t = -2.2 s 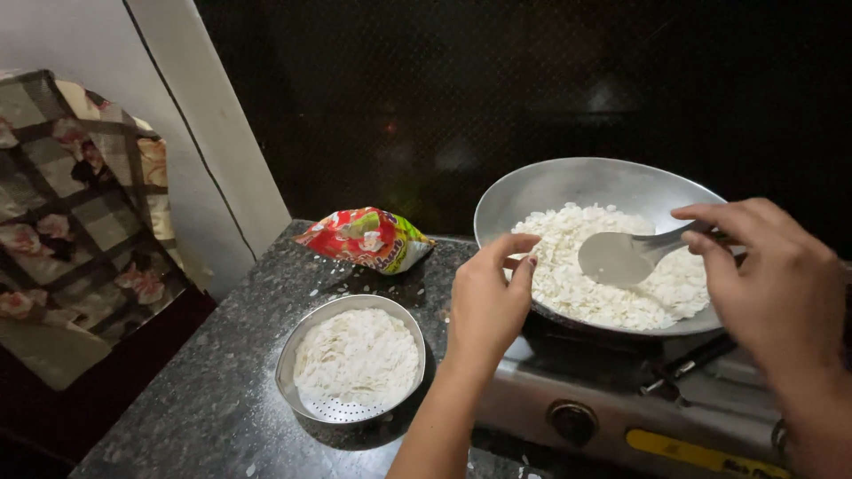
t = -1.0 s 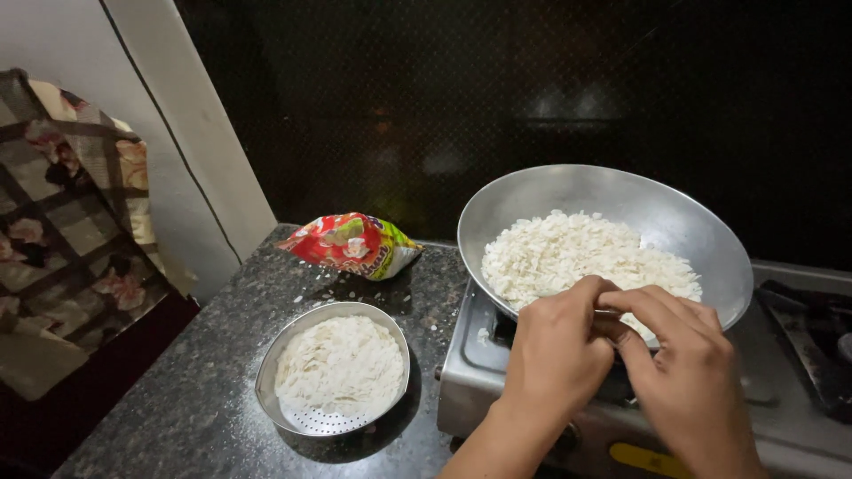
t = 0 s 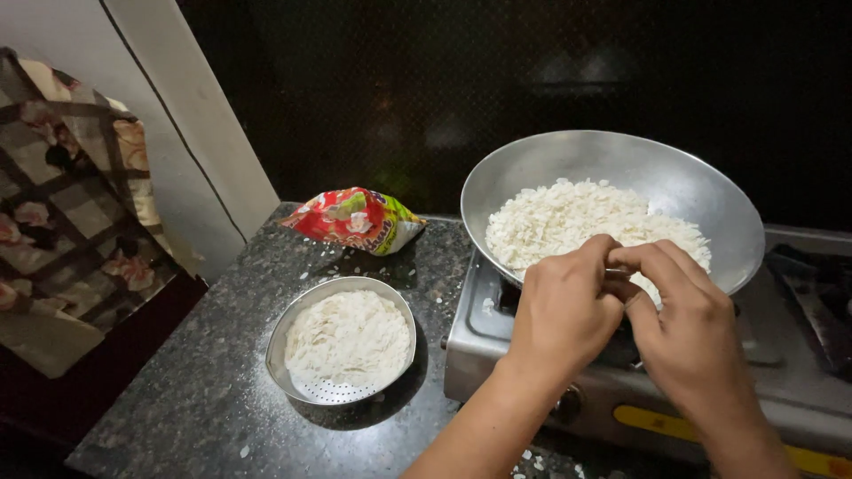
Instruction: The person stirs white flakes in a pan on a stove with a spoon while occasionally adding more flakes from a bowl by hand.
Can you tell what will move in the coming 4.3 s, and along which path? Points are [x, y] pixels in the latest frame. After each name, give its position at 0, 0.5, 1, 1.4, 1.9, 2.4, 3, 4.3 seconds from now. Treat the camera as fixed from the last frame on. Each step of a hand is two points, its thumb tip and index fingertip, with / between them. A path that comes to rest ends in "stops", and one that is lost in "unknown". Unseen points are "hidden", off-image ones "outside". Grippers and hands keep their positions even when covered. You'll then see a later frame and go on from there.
metal serving spoon: [614, 273] [618, 278] [619, 282] [620, 284] [621, 284] [626, 286] [638, 276] [639, 170]
left hand: [607, 282]/[611, 264] [608, 290]/[613, 269] [610, 293]/[624, 263] [610, 297]/[623, 265] [611, 296]/[625, 267] [617, 299]/[625, 269] [631, 287]/[633, 265] [529, 241]/[565, 192]
right hand: [634, 287]/[621, 257] [641, 298]/[625, 263] [638, 301]/[624, 266] [640, 304]/[626, 268] [641, 305]/[627, 271] [646, 307]/[631, 270] [650, 291]/[639, 256] [687, 190]/[656, 169]

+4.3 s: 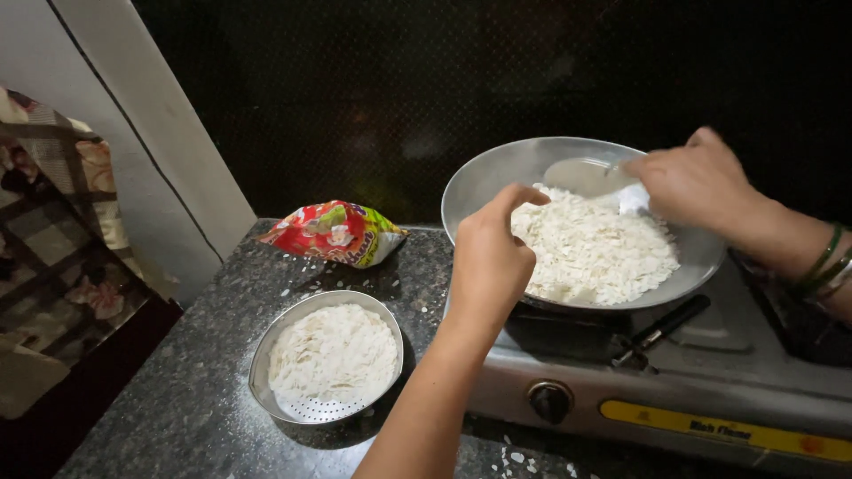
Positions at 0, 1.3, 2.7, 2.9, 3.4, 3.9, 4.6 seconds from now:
metal serving spoon: [608, 174] [603, 173] [599, 189] [608, 195] [579, 164] [586, 206] [610, 248]
left hand: [509, 243]/[540, 196] [460, 229]/[475, 188] [462, 235]/[481, 195] [468, 234]/[489, 195] [452, 239]/[473, 202] [444, 238]/[463, 200] [446, 243]/[465, 203]
right hand: [653, 192]/[624, 173] [641, 177]/[640, 173] [640, 188]/[639, 201] [667, 188]/[668, 175] [641, 163]/[608, 155] [651, 167]/[625, 171] [636, 242]/[643, 239]

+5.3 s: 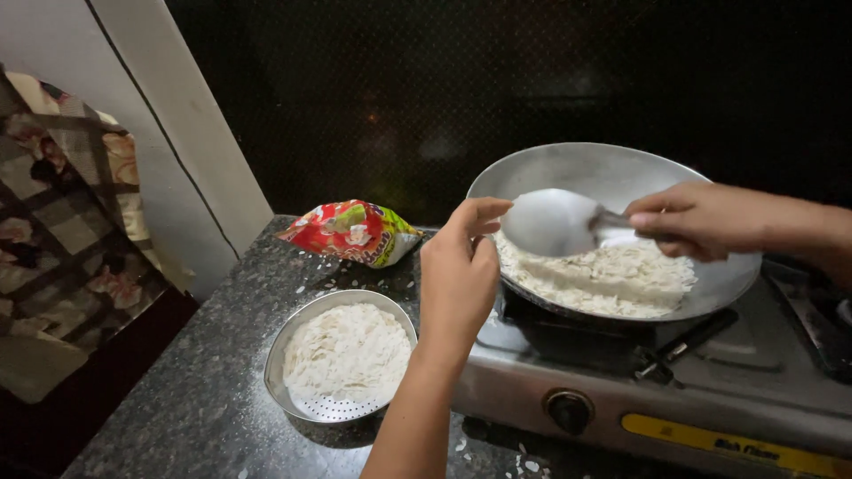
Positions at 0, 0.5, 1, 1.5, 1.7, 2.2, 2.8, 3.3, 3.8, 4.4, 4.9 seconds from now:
metal serving spoon: [590, 224] [622, 266] [615, 207] [659, 160] [654, 224] [594, 227] [663, 212] [629, 173] [603, 236] [600, 201] [656, 207]
left hand: [481, 241]/[502, 203] [480, 242]/[500, 205] [484, 243]/[505, 201] [480, 241]/[501, 202] [475, 240]/[497, 203] [474, 246]/[498, 206] [470, 244]/[491, 203] [469, 247]/[489, 209] [465, 248]/[485, 210] [470, 250]/[493, 213] [471, 250]/[494, 213]
right hand: [628, 223]/[625, 238] [660, 263]/[655, 260] [683, 209]/[655, 198] [719, 162]/[701, 150] [701, 222]/[699, 209] [631, 224]/[630, 231] [720, 203]/[717, 194] [691, 174]/[669, 163] [655, 205]/[621, 218] [652, 201]/[633, 187] [705, 204]/[692, 197]

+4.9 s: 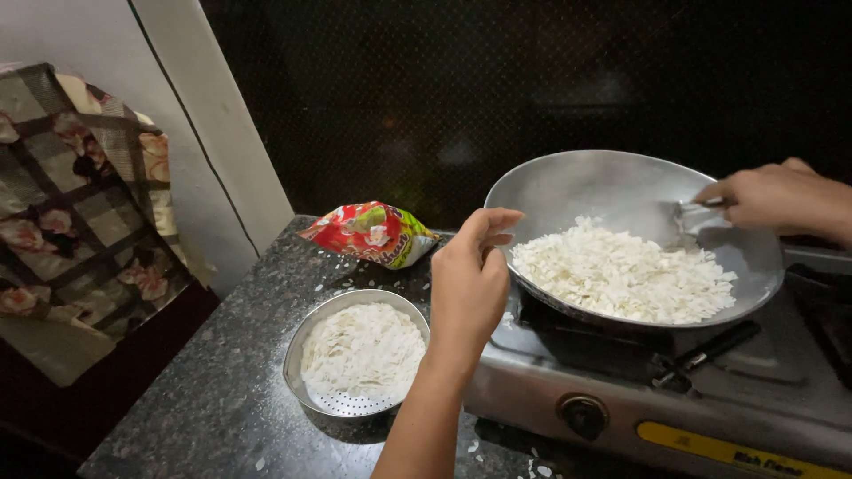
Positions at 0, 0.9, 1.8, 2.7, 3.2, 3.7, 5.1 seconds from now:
metal serving spoon: [676, 214] [608, 241] [646, 202] [672, 257] [606, 225] [635, 223] [643, 178]
left hand: [489, 253]/[512, 216] [494, 252]/[516, 213] [499, 253]/[521, 214] [499, 253]/[523, 215] [501, 254]/[524, 217] [507, 256]/[533, 218] [494, 254]/[518, 212]
right hand: [729, 213]/[715, 205] [655, 241]/[646, 244] [708, 219]/[690, 214] [731, 256]/[724, 248] [649, 230]/[647, 235] [697, 222]/[696, 214] [708, 205]/[676, 171]

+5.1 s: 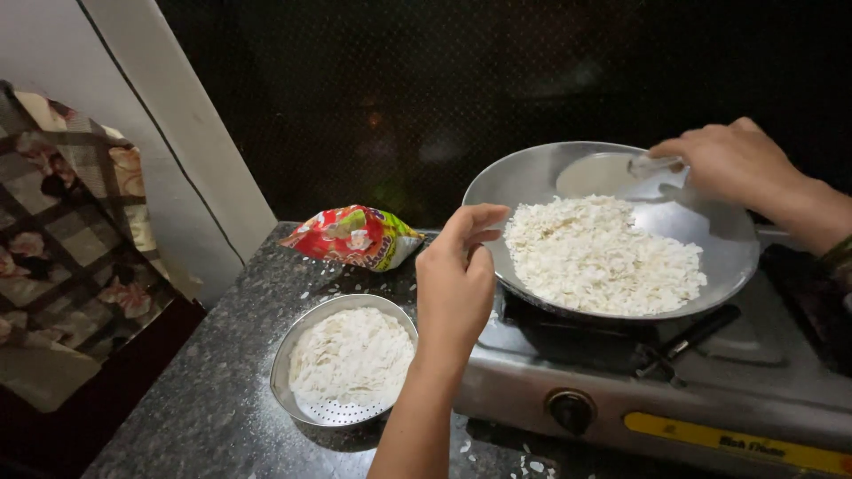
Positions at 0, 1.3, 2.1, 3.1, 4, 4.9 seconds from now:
metal serving spoon: [626, 169] [613, 267] [617, 186] [573, 243] [630, 205] [610, 230]
right hand: [690, 193]/[657, 160] [654, 263]/[642, 269] [693, 191]/[669, 176] [609, 244]/[611, 243] [690, 217]/[689, 201] [682, 212]/[646, 205]

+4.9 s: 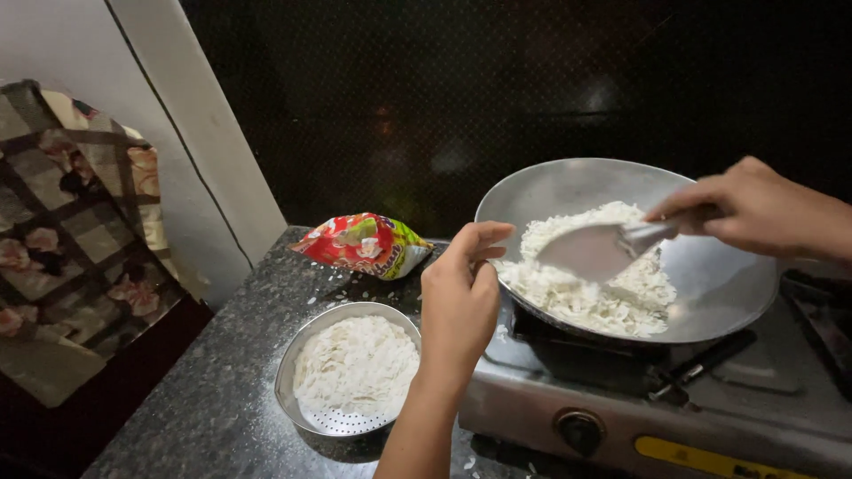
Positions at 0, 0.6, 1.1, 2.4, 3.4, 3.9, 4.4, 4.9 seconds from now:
metal serving spoon: [619, 242] [660, 226] [666, 249] [656, 236] [647, 277] [651, 275] [646, 263] [637, 268]
left hand: [482, 269]/[503, 229] [486, 268]/[512, 229] [487, 272]/[510, 231] [505, 277]/[529, 238] [632, 289]/[642, 265] [631, 286]/[633, 274] [627, 278]/[629, 264] [616, 280]/[616, 265]
right hand: [692, 227]/[656, 218] [714, 253]/[701, 228] [748, 269]/[716, 247] [710, 241]/[721, 211] [646, 287]/[643, 262] [644, 285]/[643, 260] [639, 272]/[639, 256] [626, 275]/[632, 261]

